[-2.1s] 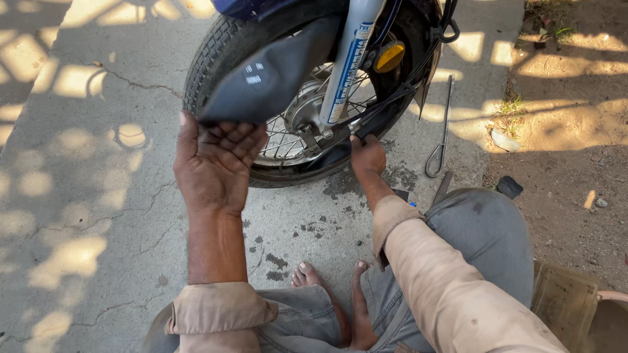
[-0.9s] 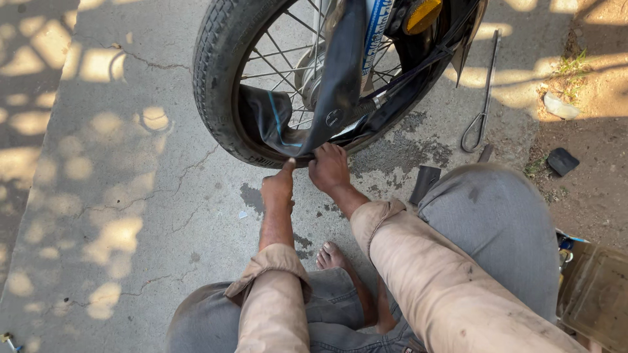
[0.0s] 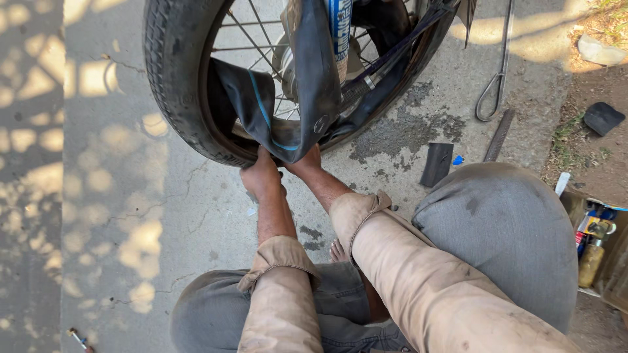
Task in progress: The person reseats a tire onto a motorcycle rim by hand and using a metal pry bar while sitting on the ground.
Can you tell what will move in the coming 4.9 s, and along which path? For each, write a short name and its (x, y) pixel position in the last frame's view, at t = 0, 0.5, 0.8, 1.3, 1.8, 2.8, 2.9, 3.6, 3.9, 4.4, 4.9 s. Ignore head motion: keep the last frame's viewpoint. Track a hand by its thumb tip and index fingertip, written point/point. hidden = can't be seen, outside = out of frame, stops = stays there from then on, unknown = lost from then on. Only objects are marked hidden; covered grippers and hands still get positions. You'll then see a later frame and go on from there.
spoked motorcycle wheel with black tire: (285, 54) (289, 57) (294, 52) (284, 53) (289, 50) (283, 58) (284, 58) (277, 68) (283, 66) (288, 69) (278, 72)
black inner tube with blue stripe: (314, 113) (315, 113) (321, 107) (314, 103) (334, 85) (337, 88) (337, 89) (325, 101) (334, 94) (341, 89) (320, 92)
left hand: (266, 143)/(263, 157) (271, 153)/(263, 160) (272, 147)/(264, 165) (265, 151)/(262, 154) (265, 145)/(262, 147) (260, 144)/(258, 145) (261, 143)/(259, 143) (254, 144)/(249, 142) (259, 145)/(255, 143) stops
right hand: (273, 146)/(281, 134) (274, 146)/(283, 134) (274, 142)/(283, 128) (278, 142)/(275, 134) (265, 126)/(268, 122) (265, 126)/(267, 120) (262, 126)/(261, 118) (266, 131)/(269, 134) (267, 132)/(266, 125) (274, 133)/(264, 119) (277, 161)/(270, 151)

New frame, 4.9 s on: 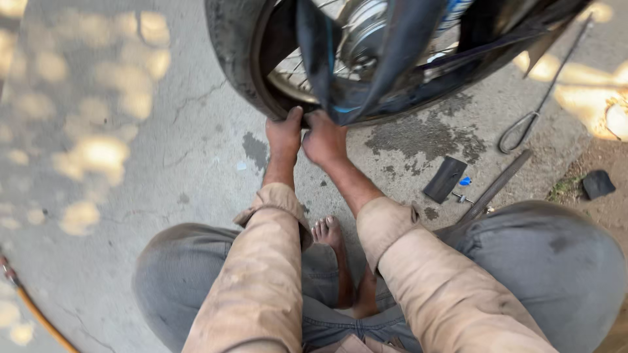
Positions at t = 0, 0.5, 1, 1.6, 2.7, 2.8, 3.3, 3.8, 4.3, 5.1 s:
spoked motorcycle wheel with black tire: (353, 34) (364, 19) (373, 35) (371, 51) (360, 51) (362, 51) (363, 56) (367, 57) (364, 48) (349, 45)
black inner tube with blue stripe: (385, 74) (376, 72) (388, 83) (394, 92) (387, 88) (387, 88) (391, 84) (395, 87) (391, 83) (387, 79)
left hand: (298, 106)/(293, 100) (294, 107)/(279, 97) (301, 110)/(283, 100) (299, 110)/(300, 97) (294, 100)/(287, 87) (293, 100)/(287, 86) (296, 99)/(295, 87) (298, 101)/(299, 81) (292, 100)/(288, 84) (286, 100)/(278, 85)
right hand: (312, 125)/(307, 112) (315, 102)/(313, 106) (335, 85)/(317, 93) (334, 81)/(323, 81) (330, 74)/(308, 76) (332, 74)/(311, 76) (332, 72)/(309, 76) (344, 75)/(319, 79) (347, 73)/(326, 85) (331, 83)/(312, 85)

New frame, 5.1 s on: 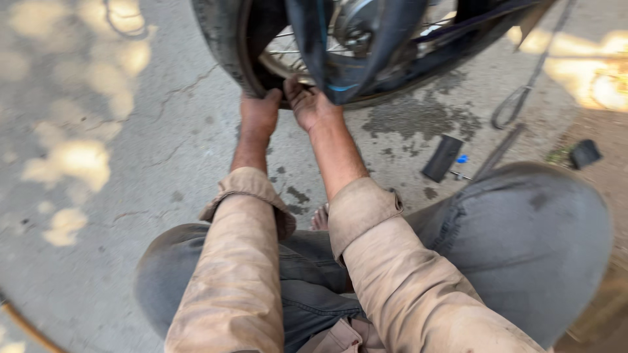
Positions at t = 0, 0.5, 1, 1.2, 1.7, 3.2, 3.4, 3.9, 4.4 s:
spoked motorcycle wheel with black tire: (339, 24) (349, 23) (358, 10) (329, 8) outside (343, 23) (329, 22) (319, 17) (313, 21)
black inner tube with blue stripe: (378, 59) (355, 29) (343, 17) outside (418, 65) (376, 80) (352, 95) (422, 65) (419, 78)
left hand: (277, 89)/(268, 75) (261, 34)/(219, 12) (346, 51)/(304, 10) outside outside (349, 130)/(339, 117) (340, 117)/(333, 116) (341, 98)/(328, 90) (336, 107)/(325, 87)
right hand: (321, 69)/(302, 73) (426, 101)/(419, 97) (430, 58)/(428, 56) (407, 86)/(401, 92) (454, 41)/(461, 49) (377, 91)/(390, 80) (363, 96)/(380, 91) (350, 93)/(368, 92) (358, 104)/(369, 85)

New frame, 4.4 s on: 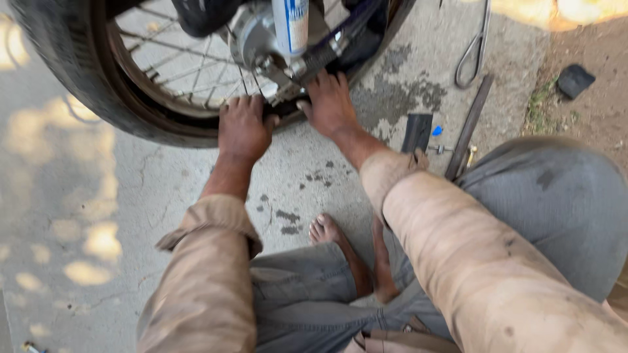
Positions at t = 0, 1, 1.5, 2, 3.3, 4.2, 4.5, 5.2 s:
spoked motorcycle wheel with black tire: (216, 44) (221, 39) (212, 40) (217, 22) (238, 14) (238, 14) (238, 14) (235, 19)
black inner tube with blue stripe: (353, 57) (334, 76) (299, 76) (299, 76) (299, 76) (299, 76) (299, 76) (333, 66)
rectangular black rubber strip: (417, 133) (417, 133) (417, 133) (406, 130) (262, 117) (300, 175) (310, 164) (310, 164)
curved black rubber patch: (575, 80) (575, 80) (575, 80) (575, 80) (575, 71) (331, 116) (275, 148) (226, 146)
left hand: (276, 118)/(259, 102) (211, 138)/(209, 135) (176, 120)/(168, 116) (189, 113)/(184, 117) (245, 136)/(232, 140) (300, 167)/(295, 160) (261, 129)/(268, 121) (227, 131)/(227, 129)
right hand: (301, 105)/(305, 82) (278, 146)/(277, 117) (284, 124)/(288, 127) (396, 144)/(411, 144) (557, 106)/(565, 84) (350, 104)/(339, 91) (303, 117)/(294, 109) (349, 51)/(353, 65)

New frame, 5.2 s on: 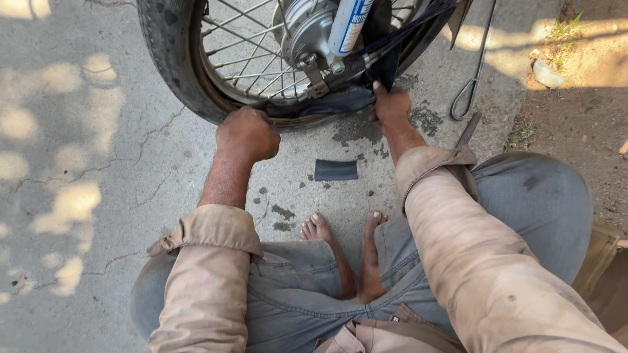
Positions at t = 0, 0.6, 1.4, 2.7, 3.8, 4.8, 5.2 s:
spoked motorcycle wheel with black tire: (289, 39) (267, 43) (289, 37) (278, 48) (263, 58) (246, 62) (249, 59)
black inner tube with blue stripe: (363, 93) (353, 94) (392, 70) stops
curved black rubber patch: (297, 130) (264, 114) (261, 112) (282, 108) (289, 114) hidden hidden
left hand: (268, 130)/(266, 130) (269, 129)/(261, 124) (278, 128)/(271, 123) (268, 124)/(260, 117) (265, 116)/(267, 120) (269, 146)/(257, 128) (255, 140)/(255, 129)
right hand: (375, 84)/(376, 97) (376, 62)/(377, 69) (368, 93)/(369, 95) (288, 117)/(287, 121) (291, 126)/(288, 115) (286, 150)/(283, 123) (282, 152)/(278, 127)

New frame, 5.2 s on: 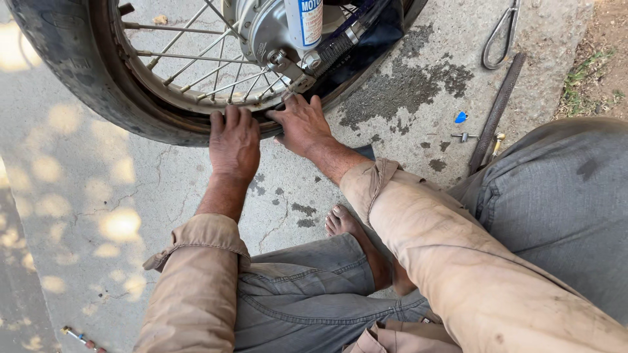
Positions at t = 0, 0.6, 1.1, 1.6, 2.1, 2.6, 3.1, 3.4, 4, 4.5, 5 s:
spoked motorcycle wheel with black tire: (221, 44) (231, 19) (222, 12) (215, 13) (236, 31) (244, 31) (246, 32) (249, 25) (239, 35) (239, 37) (247, 38)
black inner tube with blue stripe: (363, 51) (363, 51) (342, 36) outside (332, 65) (316, 79) (317, 85) (331, 68) stops
rectangular black rubber strip: (362, 154) (362, 154) (362, 154) (362, 154) (362, 154) (362, 154) (362, 154) (362, 154) (300, 148) (273, 109) (259, 109)
left hand: (246, 137)/(244, 125) (189, 121)/(180, 118) (311, 83)/(299, 41) (376, 2)/outside (338, 126)/(325, 96) (329, 119)/(320, 97) (332, 126)/(322, 96) (289, 124)/(290, 114) (212, 107)/(215, 104) (216, 94)/(210, 96) (241, 113)/(231, 92)
right hand: (279, 143)/(270, 115) (215, 149)/(209, 110) (350, 37)/(367, 18) (347, 41)/(362, 37) (372, 39)/(373, 32) (334, 72)/(335, 59) (325, 89)/(334, 92) (327, 93)/(334, 86) (315, 141)/(315, 136) (287, 115)/(289, 102) (287, 127)/(287, 110)

